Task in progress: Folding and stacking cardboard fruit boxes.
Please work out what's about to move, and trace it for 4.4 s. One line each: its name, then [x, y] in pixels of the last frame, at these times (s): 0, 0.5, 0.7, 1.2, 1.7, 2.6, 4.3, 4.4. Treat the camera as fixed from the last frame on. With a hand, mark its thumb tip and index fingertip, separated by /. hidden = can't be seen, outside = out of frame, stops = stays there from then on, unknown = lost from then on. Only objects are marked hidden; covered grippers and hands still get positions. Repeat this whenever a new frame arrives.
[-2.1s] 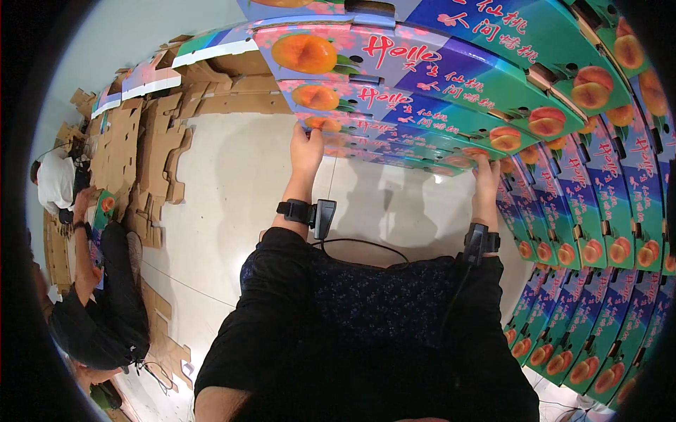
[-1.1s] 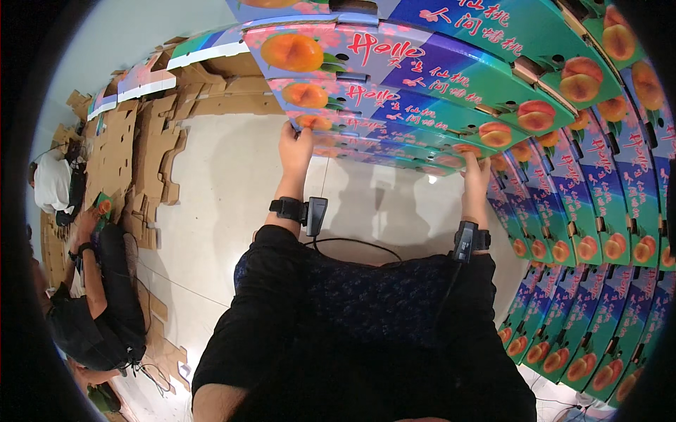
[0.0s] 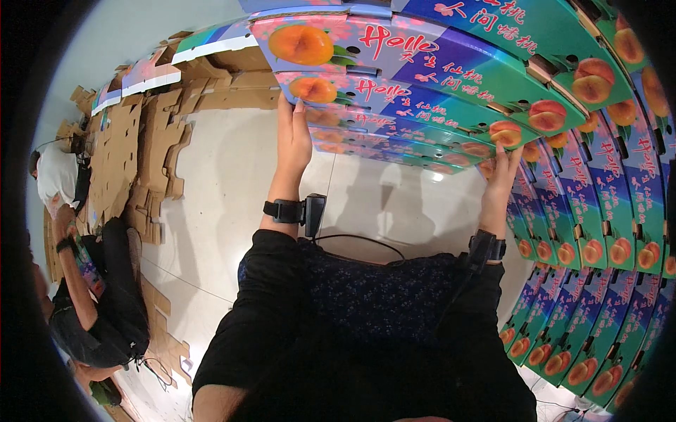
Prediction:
left hand: [299, 102]/[297, 82] [300, 99]/[301, 81] [303, 98]/[305, 82] [301, 100]/[303, 86] [303, 104]/[296, 84] [243, 140]/[213, 103] [237, 201]/[213, 180] [227, 207]/[206, 184]
right hand: [499, 146]/[519, 129] [501, 144]/[510, 127] [502, 143]/[511, 128] [499, 143]/[507, 129] [505, 160]/[529, 147] unknown

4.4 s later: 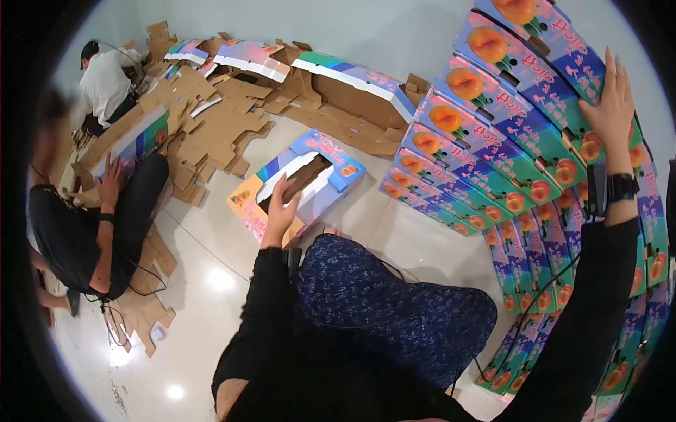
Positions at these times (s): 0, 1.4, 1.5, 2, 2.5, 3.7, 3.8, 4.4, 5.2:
peach-print cardboard fruit box: [297, 185] [257, 205] [251, 212] [249, 218] [251, 216] [295, 192] [302, 195] hidden hidden
peach-print cardboard fruit box: [563, 65] [588, 112] [579, 111] [555, 117] [577, 129] [574, 146] [573, 149] [398, 241] [307, 184]
left hand: [306, 198]/[287, 174] [302, 231]/[296, 200] [293, 245]/[292, 213] [285, 254]/[262, 228] [313, 220]/[286, 209] [250, 227]/[264, 216] [259, 229]/[272, 218] [225, 263]/[257, 225] [236, 239]/[258, 225]
right hand: [592, 89]/[605, 48] [620, 205]/[654, 186] [613, 207]/[649, 186] [601, 196]/[637, 185] [616, 218]/[653, 209] [609, 225]/[640, 217] [608, 229]/[641, 222] [483, 304]/[490, 305] [356, 204]/[333, 189]

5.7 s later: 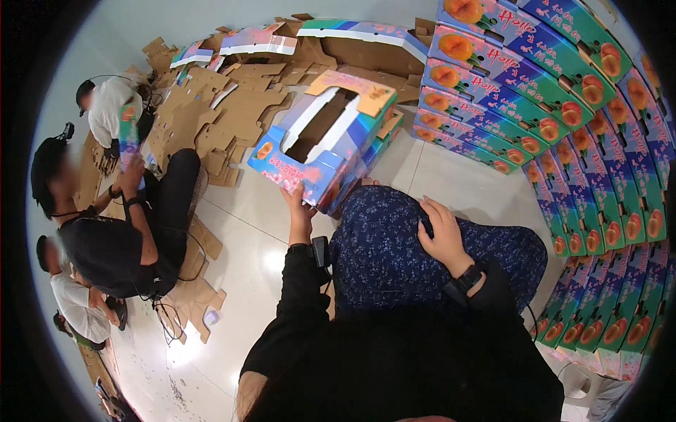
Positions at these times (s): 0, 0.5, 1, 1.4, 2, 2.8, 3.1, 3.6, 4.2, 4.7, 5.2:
peach-print cardboard fruit box: [323, 135] [330, 137] [356, 156] stops
peach-print cardboard fruit box: [555, 21] [555, 21] [555, 21] [555, 21] outside [542, 15] [550, 20] [363, 84] [317, 121] stops
left hand: [297, 184]/[288, 180] [304, 184]/[284, 181] [308, 158]/[270, 149] [349, 156]/[328, 135] [351, 154]/[332, 134] [352, 153]/[332, 133] [353, 151]/[335, 129] [220, 196]/[249, 159] [272, 173]/[260, 162] [274, 166]/[273, 155] [270, 162]/[281, 152]
right hand: [424, 224]/[422, 203] [419, 226]/[413, 208] [454, 196]/[458, 173] [578, 111]/[595, 82] [561, 29]/outside [563, 44]/outside [579, 56]/[577, 3] [410, 144]/[397, 143] [364, 130]/[337, 124] [500, 138]/[497, 105] unknown

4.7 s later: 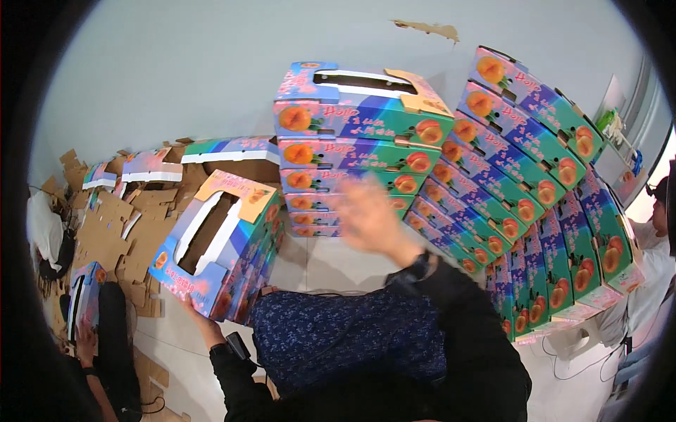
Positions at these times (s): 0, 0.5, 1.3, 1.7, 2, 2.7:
peach-print cardboard fruit box: [537, 100] [537, 100] [543, 104] [539, 102] [533, 106] [299, 202]
left hand: [186, 296]/[183, 286] [181, 293]/[188, 282] [181, 297]/[187, 286] [181, 296]/[188, 285] [181, 298]/[188, 287] [187, 294]/[178, 299]
right hand: [348, 221]/[331, 199] [567, 135]/[580, 105] [537, 119]/[544, 87] [540, 120]/[544, 83] [538, 125]/[539, 85] [444, 215]/[476, 205]

